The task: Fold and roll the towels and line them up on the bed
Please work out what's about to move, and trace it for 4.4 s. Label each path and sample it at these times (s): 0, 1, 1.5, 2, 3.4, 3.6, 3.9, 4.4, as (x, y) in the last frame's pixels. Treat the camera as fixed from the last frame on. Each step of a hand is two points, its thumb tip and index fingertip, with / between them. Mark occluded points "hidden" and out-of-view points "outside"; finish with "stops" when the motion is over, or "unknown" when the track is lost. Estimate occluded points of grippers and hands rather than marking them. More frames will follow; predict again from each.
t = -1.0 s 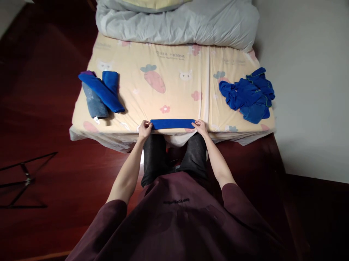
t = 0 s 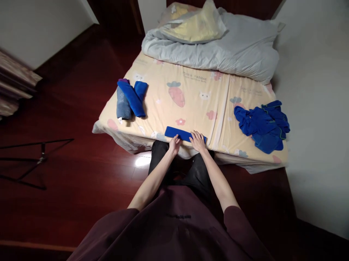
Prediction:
rolled blue towel: (185, 136) (158, 109) (132, 104) (131, 106) (131, 105) (130, 105) (127, 106) (127, 106)
left hand: (179, 134)/(178, 137) (152, 107)/(147, 97) (124, 101)/(120, 92) (123, 100)/(119, 91) (126, 103)/(121, 93) (126, 111)/(108, 92) (127, 124)/(112, 111) (157, 153)/(160, 144)
right hand: (190, 138)/(190, 132) (154, 123)/(157, 113) (126, 116)/(131, 108) (125, 117)/(129, 109) (125, 116)/(129, 108) (127, 120)/(133, 104) (137, 130)/(145, 110) (158, 144)/(156, 133)

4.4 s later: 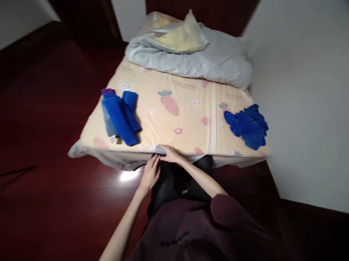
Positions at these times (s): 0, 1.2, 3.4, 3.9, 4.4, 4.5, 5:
blue towel with white tag: (233, 122) (238, 123) (142, 219) (145, 198) (171, 170) (194, 178) (213, 164)
left hand: (161, 168)/(163, 158) (174, 179)/(174, 177) unknown
right hand: (160, 158)/(156, 147) (227, 130)/(228, 128) (209, 210)/(213, 209) (224, 175)/(223, 176) (244, 161)/(240, 161) (253, 154)/(250, 153) (275, 158)/(273, 157)

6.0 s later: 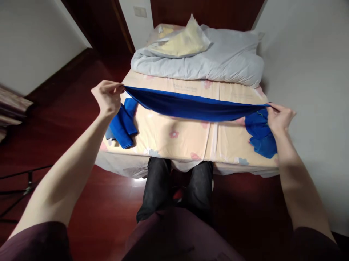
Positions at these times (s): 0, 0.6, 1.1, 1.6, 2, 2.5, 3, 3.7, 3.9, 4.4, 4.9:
blue towel with white tag: (191, 107) (187, 129) (187, 131) (188, 135) (188, 135) (186, 135) (186, 136) (189, 134) (190, 134) stops
left hand: (123, 85)/(122, 86) (139, 136)/(141, 136) (139, 144)/(143, 144) (147, 143)/(150, 142) (178, 136)/(178, 129) (175, 139)/(177, 133) (176, 139)/(177, 133) (166, 137)/(168, 131) (154, 136)/(156, 130) (146, 132)/(149, 127) (152, 115)/(150, 114)
right hand: (267, 108)/(266, 105) (233, 146)/(230, 143) (233, 154)/(229, 151) (227, 152)/(225, 151) (176, 135)/(177, 126) (181, 141)/(179, 134) (207, 140)/(209, 134) (225, 143)/(224, 138) (225, 143)/(224, 138) (225, 143)/(223, 137) (224, 142)/(224, 135)

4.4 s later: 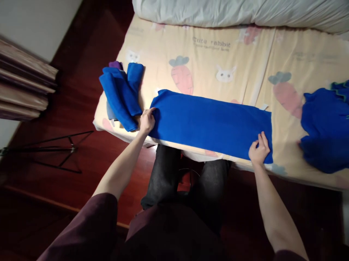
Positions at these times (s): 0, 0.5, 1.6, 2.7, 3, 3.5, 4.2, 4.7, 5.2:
blue towel with white tag: (207, 125) (210, 124) (203, 121) (197, 122) (201, 121) (205, 126) (202, 129) stops
left hand: (153, 114)/(157, 107) (161, 90)/(159, 89) (167, 101)/(163, 92) (168, 104)/(163, 91) (172, 117)/(167, 105) (165, 123)/(162, 114) (165, 172)/(159, 159) stops
right hand: (258, 141)/(258, 132) (258, 140)/(260, 129) (227, 127)/(227, 118) (263, 115)/(266, 107) (250, 130)/(256, 119) (261, 143)/(265, 133) (233, 163)/(235, 154) (200, 157)/(202, 152) (205, 151)/(202, 149)

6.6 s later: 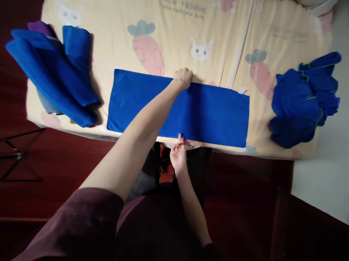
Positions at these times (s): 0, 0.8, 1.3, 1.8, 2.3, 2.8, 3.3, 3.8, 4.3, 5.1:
blue towel with white tag: (183, 110) (181, 110) (183, 112) (199, 117) (279, 52) hidden hidden (163, 99) (158, 65) (166, 108)
left hand: (191, 83)/(192, 79) (193, 78)/(192, 73) (197, 58)/(196, 53) unknown
right hand: (182, 139)/(182, 134) (180, 141)/(179, 137) (182, 148)/(179, 152) (263, 170)/(261, 153) unknown

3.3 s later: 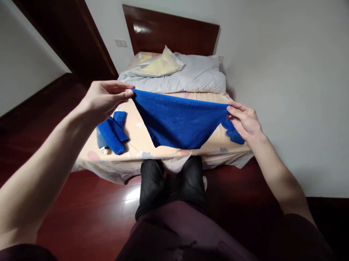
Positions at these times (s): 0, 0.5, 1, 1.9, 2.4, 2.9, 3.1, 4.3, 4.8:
blue towel with white tag: (180, 121) (170, 121) (167, 114) (169, 132) (169, 134) (169, 137) stops
left hand: (137, 93)/(133, 88) (144, 99)/(141, 97) (145, 119)/(143, 116) (151, 149)/(147, 148) (153, 153)/(149, 151) (154, 149)/(150, 150) (155, 140)/(151, 141) (154, 122)/(151, 121) (156, 125)/(153, 123)
right hand: (225, 108)/(228, 103) (194, 102)/(198, 101) (189, 120)/(192, 117) (188, 147)/(192, 148) (186, 149)/(191, 150) (185, 147)/(192, 148) (183, 139)/(189, 140) (182, 121)/(186, 121) (180, 123)/(182, 122)

